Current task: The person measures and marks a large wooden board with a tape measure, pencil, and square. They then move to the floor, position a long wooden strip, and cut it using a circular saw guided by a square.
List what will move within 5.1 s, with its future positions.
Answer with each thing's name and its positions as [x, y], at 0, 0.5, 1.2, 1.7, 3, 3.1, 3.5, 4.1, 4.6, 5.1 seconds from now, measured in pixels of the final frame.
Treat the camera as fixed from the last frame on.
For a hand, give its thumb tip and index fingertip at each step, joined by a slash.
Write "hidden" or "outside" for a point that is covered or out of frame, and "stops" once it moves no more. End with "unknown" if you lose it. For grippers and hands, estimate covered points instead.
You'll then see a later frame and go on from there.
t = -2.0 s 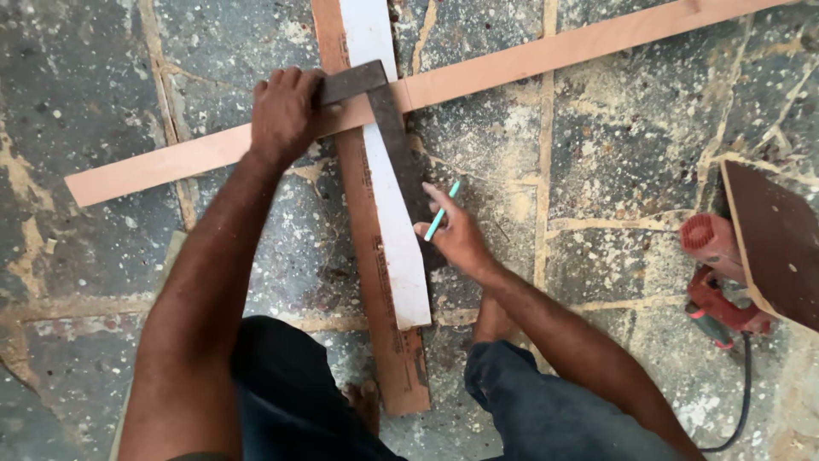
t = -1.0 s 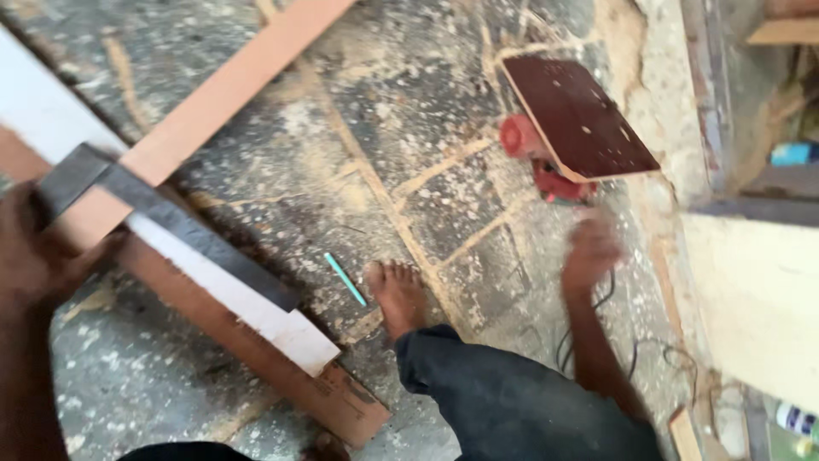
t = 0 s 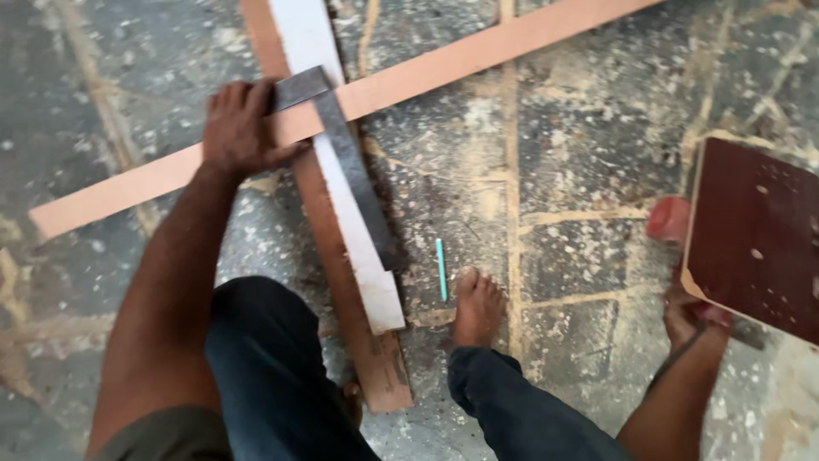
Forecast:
red circular saw with wooden base plate: [742, 241] [724, 206] [569, 224] [503, 219] [626, 204] [631, 202] [643, 193] stops
dark metal try square: [343, 143] [351, 144] [353, 141] [349, 135] [328, 155] [331, 153] [330, 155] [304, 171] [299, 177] [286, 159]
light pinkish wooden strip: [371, 93] [380, 92] [381, 92] [377, 90] [334, 109] [335, 107] [332, 107] [312, 122] [310, 124] [299, 108]
white laminated board: [334, 173] [334, 173] [334, 173] [334, 173] [334, 173] [334, 173] [334, 173] [338, 169] [320, 155] [273, 182]
brown plywood plank: [321, 215] [321, 215] [321, 215] [321, 215] [321, 215] [321, 215] [321, 215] [321, 215] [312, 221] [280, 226]
left hand: [309, 149]/[271, 81] [310, 151]/[271, 77] [308, 147]/[280, 76] [305, 148]/[277, 75] [283, 180]/[242, 108] [280, 181]/[243, 106] [275, 181]/[241, 108] [245, 204]/[206, 124] [237, 206]/[196, 125] [230, 191]/[195, 113]
right hand: [713, 287]/[698, 246] [735, 261]/[737, 220] [621, 274]/[639, 230] [560, 271]/[575, 226] [659, 243]/[644, 235] [668, 247]/[652, 240] [708, 318]/[716, 304] [347, 149]/[360, 119] [331, 156]/[331, 118] [350, 199]/[350, 180]

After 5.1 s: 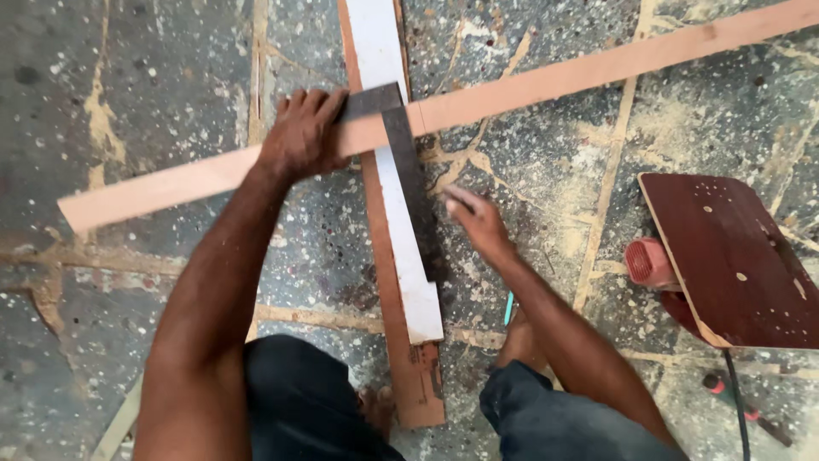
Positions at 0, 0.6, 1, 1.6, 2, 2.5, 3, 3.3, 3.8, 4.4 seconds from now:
red circular saw with wooden base plate: [723, 265] [723, 265] [723, 265] [723, 265] [723, 265] [724, 262] [695, 262] [662, 245] [587, 236] [496, 152]
dark metal try square: [404, 156] [410, 145] stops
light pinkish wooden strip: [435, 114] [439, 102] [436, 98] [436, 100] [437, 99] [428, 99] [425, 98] [427, 103] [380, 114] [375, 116]
left hand: [343, 172]/[342, 94] [348, 143]/[358, 68] [350, 143]/[346, 69] [347, 142]/[345, 72] [349, 143]/[346, 71] [351, 140]/[347, 70] [351, 144]/[347, 69] [353, 144]/[349, 73] stops
right hand: [451, 207]/[448, 191] [452, 259]/[449, 242] [440, 260]/[441, 240] [598, 275]/[594, 262] [758, 289]/[751, 285] [719, 285]/[706, 275] [722, 315]/[709, 295] [705, 299]/[702, 273] [628, 274]/[633, 242] [497, 200]/[509, 176]

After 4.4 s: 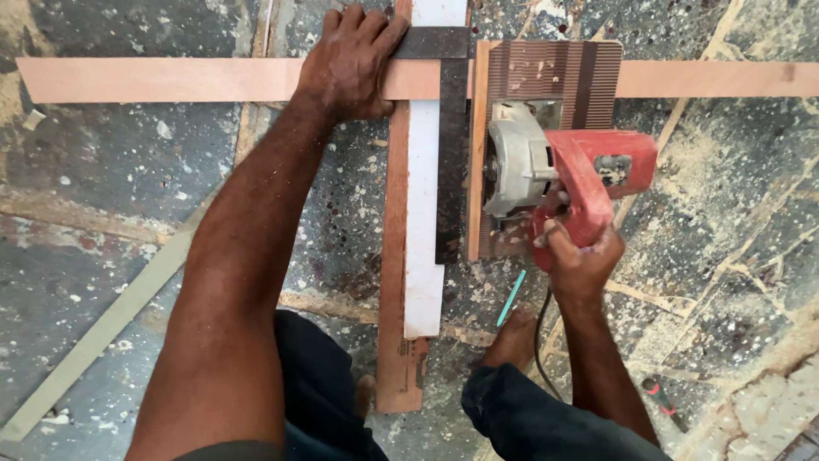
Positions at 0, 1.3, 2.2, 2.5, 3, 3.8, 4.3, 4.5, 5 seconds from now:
red circular saw with wooden base plate: [553, 160] [539, 153] [545, 131] [545, 127] [547, 124] [581, 174] [552, 177] [556, 174] [547, 155]
right hand: [554, 220]/[570, 195] [547, 215]/[562, 193] [548, 194]/[564, 155] [550, 188]/[565, 147] [547, 182]/[562, 147] [587, 239]/[610, 207] [554, 239]/[568, 210] [558, 241]/[572, 203] [542, 221]/[558, 204]

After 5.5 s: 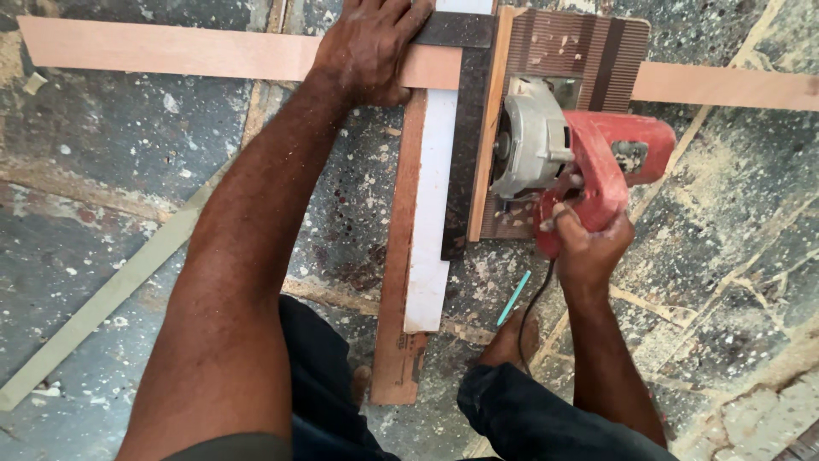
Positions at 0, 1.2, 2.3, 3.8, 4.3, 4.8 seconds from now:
red circular saw with wooden base plate: [569, 134] [591, 50] [674, 257] [590, 174] [581, 177] [578, 164]
light pinkish wooden strip: [435, 68] [437, 69] [482, 69] [432, 67] stops
right hand: [565, 209]/[587, 168] [593, 105]/[618, 57] [703, 321]/[723, 292] [610, 245]/[633, 197] [586, 246]/[602, 208] [575, 230]/[595, 199]

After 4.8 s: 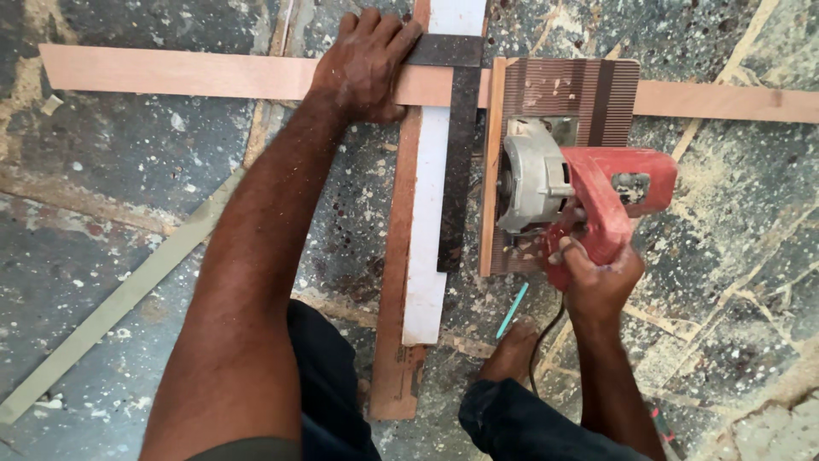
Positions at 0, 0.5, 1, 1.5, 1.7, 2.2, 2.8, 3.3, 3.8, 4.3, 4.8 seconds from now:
red circular saw with wooden base plate: [569, 174] [551, 160] [555, 149] [555, 123] [554, 118] [561, 94] [648, 120] [647, 199] [580, 181] [573, 182] [557, 153]
right hand: [568, 238]/[588, 208] [552, 234]/[571, 199] [553, 218]/[571, 196] [561, 194]/[582, 140] [561, 191]/[583, 137] [567, 161]/[593, 99] [666, 198]/[711, 130] [669, 266]/[704, 226] [581, 239]/[597, 215] [576, 243]/[593, 213] [554, 223]/[575, 192]

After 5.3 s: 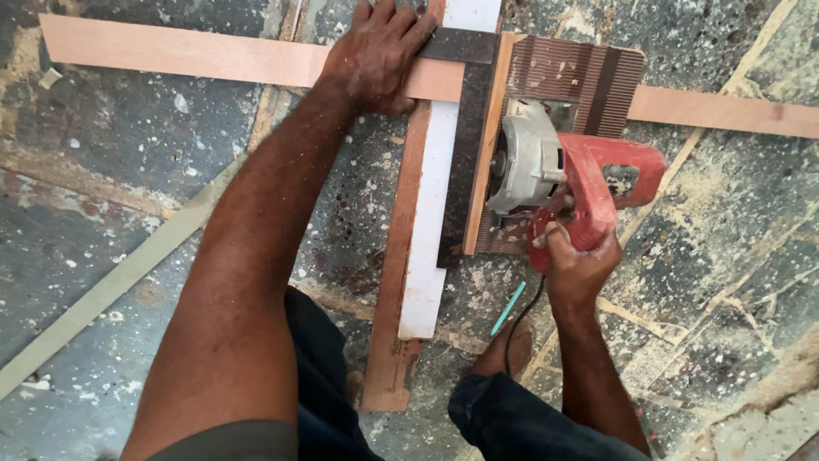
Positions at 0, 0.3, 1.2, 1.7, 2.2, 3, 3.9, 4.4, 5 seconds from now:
turquoise pencil: [508, 309] [508, 309] [508, 309] [508, 309] [508, 309] [508, 309] [508, 309] [504, 302] outside
red circular saw with wooden base plate: [561, 154] [564, 141] [574, 95] [634, 81] [709, 247] [727, 302] [757, 311] stops
dark metal try square: [468, 119] [470, 119] [470, 121] [465, 118] [461, 121] [455, 120] [342, 231] stops
light pinkish wooden strip: [435, 79] [437, 79] [436, 80] [434, 78] [427, 77] [259, 60] [309, 55] [322, 79] outside
left hand: [408, 101]/[429, 13] [407, 101]/[428, 12] [406, 99]/[428, 15] [410, 104]/[426, 16] [402, 104]/[422, 15] [410, 101]/[403, 20] [308, 162]/[287, 113] [366, 95]/[382, 62] outside
right hand: [557, 226]/[579, 186] [562, 213]/[587, 169] [577, 157]/[595, 119] [635, 149]/[681, 83] [712, 313]/[706, 307] [687, 322]/[684, 306] [641, 368]/[644, 355] [498, 295]/[520, 274] outside

